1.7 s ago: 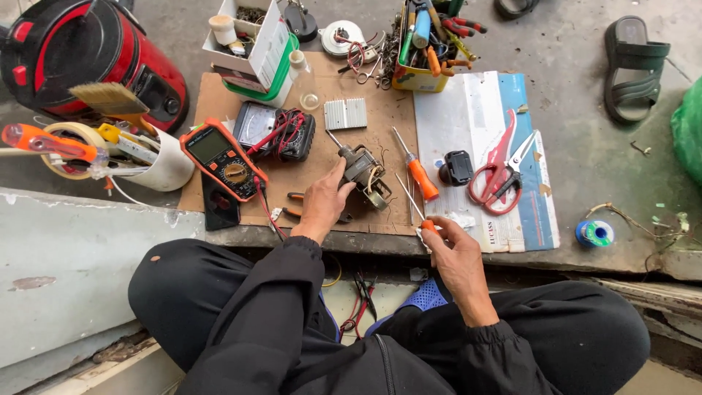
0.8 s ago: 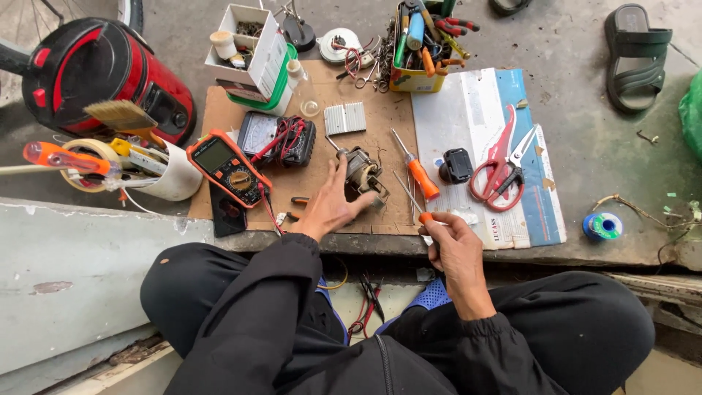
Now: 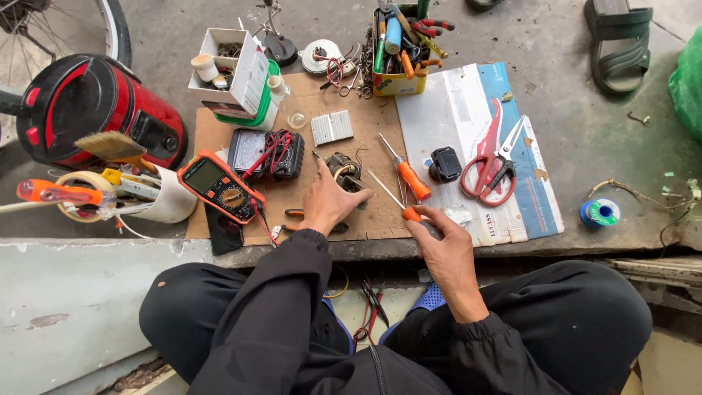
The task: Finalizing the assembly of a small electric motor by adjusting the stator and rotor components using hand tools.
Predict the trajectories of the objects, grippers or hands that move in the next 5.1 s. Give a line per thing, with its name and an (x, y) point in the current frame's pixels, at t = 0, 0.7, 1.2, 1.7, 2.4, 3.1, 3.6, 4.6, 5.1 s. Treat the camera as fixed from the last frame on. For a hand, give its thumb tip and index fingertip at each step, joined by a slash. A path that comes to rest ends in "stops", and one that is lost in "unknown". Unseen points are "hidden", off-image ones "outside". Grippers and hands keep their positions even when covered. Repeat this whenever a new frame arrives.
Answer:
small electric motor: (344, 176) (342, 168) (341, 167) (342, 166) (332, 184) (343, 193) (325, 180) (327, 186) (322, 189)
thin screwdriver with orange and grey handle: (409, 213) (404, 190) (403, 190) (411, 193) (359, 168) (359, 168) (359, 168) (359, 168) (357, 158)
large orange screwdriver: (407, 173) (407, 173) (407, 173) (407, 173) (404, 173) (420, 189) (422, 190) (414, 166) (402, 185)
left hand: (371, 194)/(319, 161) (368, 188)/(316, 158) (368, 187)/(314, 157) (369, 185)/(321, 147) (324, 183)/(325, 177) (334, 191)/(328, 185) (296, 165)/(321, 180) (292, 175)/(321, 183) (317, 193)/(315, 185)
right hand: (405, 224)/(412, 209) (401, 194)/(402, 190) (400, 193)/(400, 190) (410, 197)/(408, 195) (413, 196)/(417, 182) (416, 209)/(424, 209) (417, 215)/(437, 211) (399, 181)/(403, 180) (366, 170)/(371, 182)

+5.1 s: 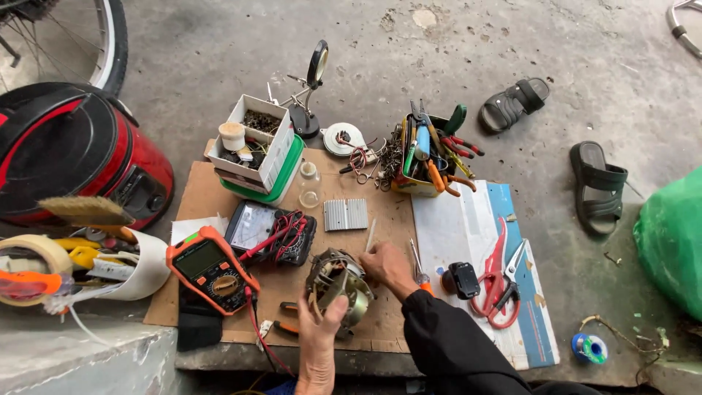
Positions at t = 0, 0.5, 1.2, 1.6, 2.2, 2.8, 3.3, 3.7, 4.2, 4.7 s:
small electric motor: (338, 287) (359, 291) (334, 301) (338, 303) hidden hidden hidden hidden hidden hidden
thin screwdriver with orange and grey handle: (367, 248) (393, 276) stops
left hand: (342, 301)/(321, 275) (375, 315)/(331, 282) (351, 312)/(319, 295) (358, 316)/(315, 316) (377, 211)/(374, 212) (395, 182)/(397, 185) (396, 183)/(396, 185) (401, 166)/(396, 159) (407, 157)/(402, 158) (394, 208)/(391, 213)
right hand: (366, 257)/(367, 268) (405, 185)/(396, 198) (444, 178)/(439, 182) (466, 181)/(447, 199) (404, 243)/(416, 224) (404, 244)/(415, 224) (402, 246)/(415, 225) (403, 248)/(416, 225) (402, 252)/(415, 226) (401, 257)/(412, 227)

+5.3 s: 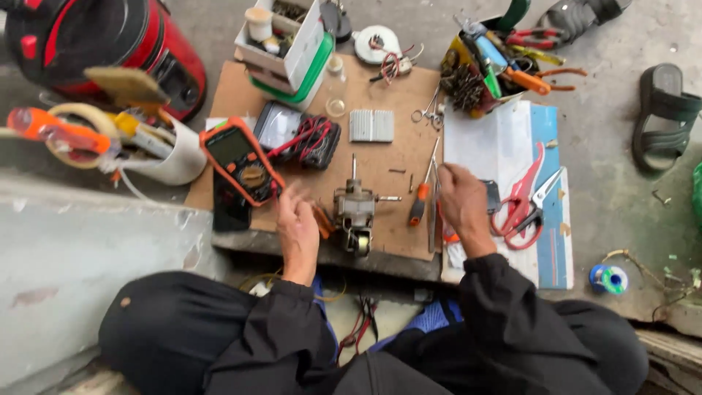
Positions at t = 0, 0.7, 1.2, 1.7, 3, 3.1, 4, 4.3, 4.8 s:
left hand: (306, 205)/(300, 183) (341, 223)/(337, 218) (340, 224)/(329, 212) (384, 234)/(339, 203) (348, 229)/(344, 182) stops
right hand: (439, 169)/(439, 166) (390, 247)/(386, 248) (388, 252)/(388, 247) (387, 253)/(386, 249) (382, 261)/(379, 256) stops

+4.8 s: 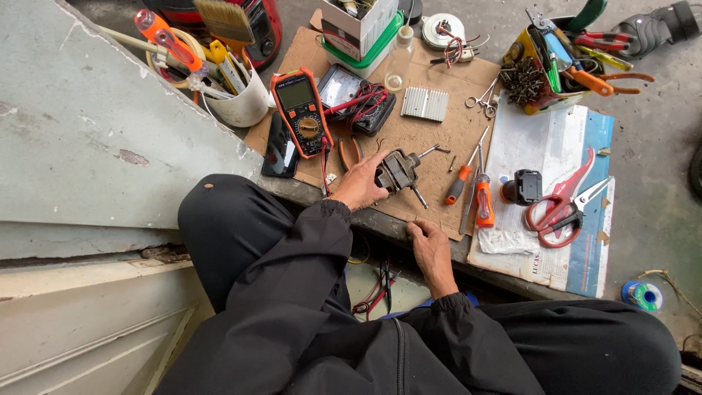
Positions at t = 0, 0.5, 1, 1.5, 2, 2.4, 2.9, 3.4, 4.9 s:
small electric motor: (396, 172) (395, 172) (404, 172) (406, 170) (419, 179) (415, 188) (398, 177) stops
large orange screwdriver: (484, 195) (484, 195) (484, 195) (484, 195) (484, 195) (484, 195) (484, 195) (491, 189) (455, 237)
left hand: (386, 193)/(388, 151) (389, 196)/(388, 152) (405, 204)/(399, 144) (406, 188)/(406, 151) (407, 150)/(423, 159) (396, 161)/(418, 168) (376, 156)/(422, 170) (380, 149)/(423, 170) (370, 154)/(409, 152)
right hand: (410, 225)/(407, 225) (410, 225)/(408, 224) (412, 225)/(409, 223) (414, 227)/(411, 226) (466, 217)/(460, 212) (466, 212)/(460, 202) (453, 194)/(450, 190) (489, 206)/(496, 207) (464, 255)/(466, 236)

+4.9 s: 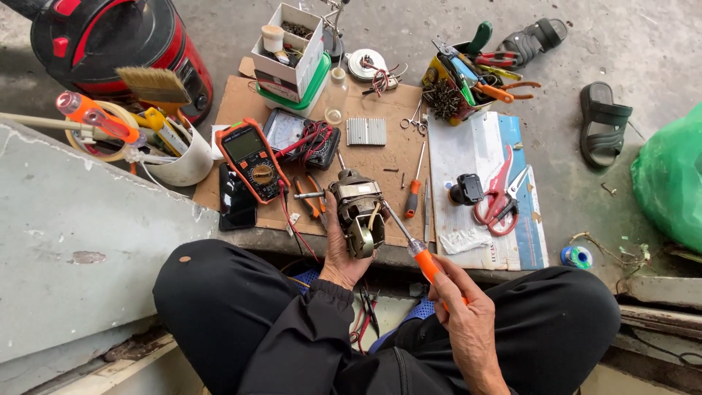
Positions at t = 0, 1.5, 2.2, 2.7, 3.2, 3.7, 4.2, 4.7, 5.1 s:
left hand: (328, 198)/(362, 187) (352, 192)/(356, 198) (359, 172)/(342, 192) (357, 178)/(344, 195) (358, 178)/(349, 192) (362, 175)/(347, 188) (356, 179)/(345, 191) stops
right hand: (438, 276)/(434, 255) (399, 226)/(405, 234) (389, 216)/(393, 220) (388, 219)/(394, 222) (391, 213)/(388, 216) (392, 214)/(391, 217) (390, 212)/(395, 219) (390, 211)/(393, 210) (388, 208)/(391, 212)

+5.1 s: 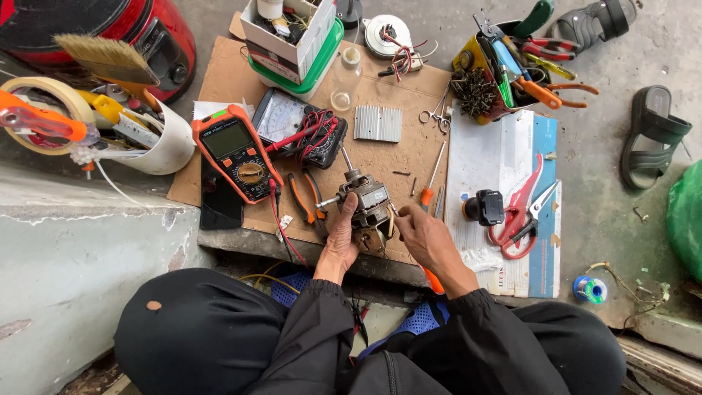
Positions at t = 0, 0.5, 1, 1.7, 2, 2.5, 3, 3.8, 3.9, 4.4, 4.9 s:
small electric motor: (367, 208) (361, 206) (364, 209) (363, 209) (364, 209) (363, 209) (358, 207) (406, 248) (410, 255) (393, 241) (389, 239)
large orange screwdriver: (428, 271) (432, 241) (468, 221) stops
left hand: (365, 190)/(350, 187) (344, 190)/(347, 190) (348, 193)/(355, 193) (344, 192)/(355, 191) (345, 190)/(353, 190) (346, 189)/(355, 190) (342, 182)/(353, 187) (428, 281)/(398, 212) (418, 282)/(408, 211) (386, 260)/(398, 201) (386, 259)/(386, 199)
right hand: (398, 221)/(399, 222) (411, 216)/(410, 214) (391, 203)/(389, 202) (388, 211)/(392, 212) (387, 214)/(391, 213) (387, 218)/(387, 221) (402, 221)/(402, 220) (442, 225)/(421, 220) (418, 246)/(427, 220) (389, 228)/(396, 229) (391, 232)/(412, 217)

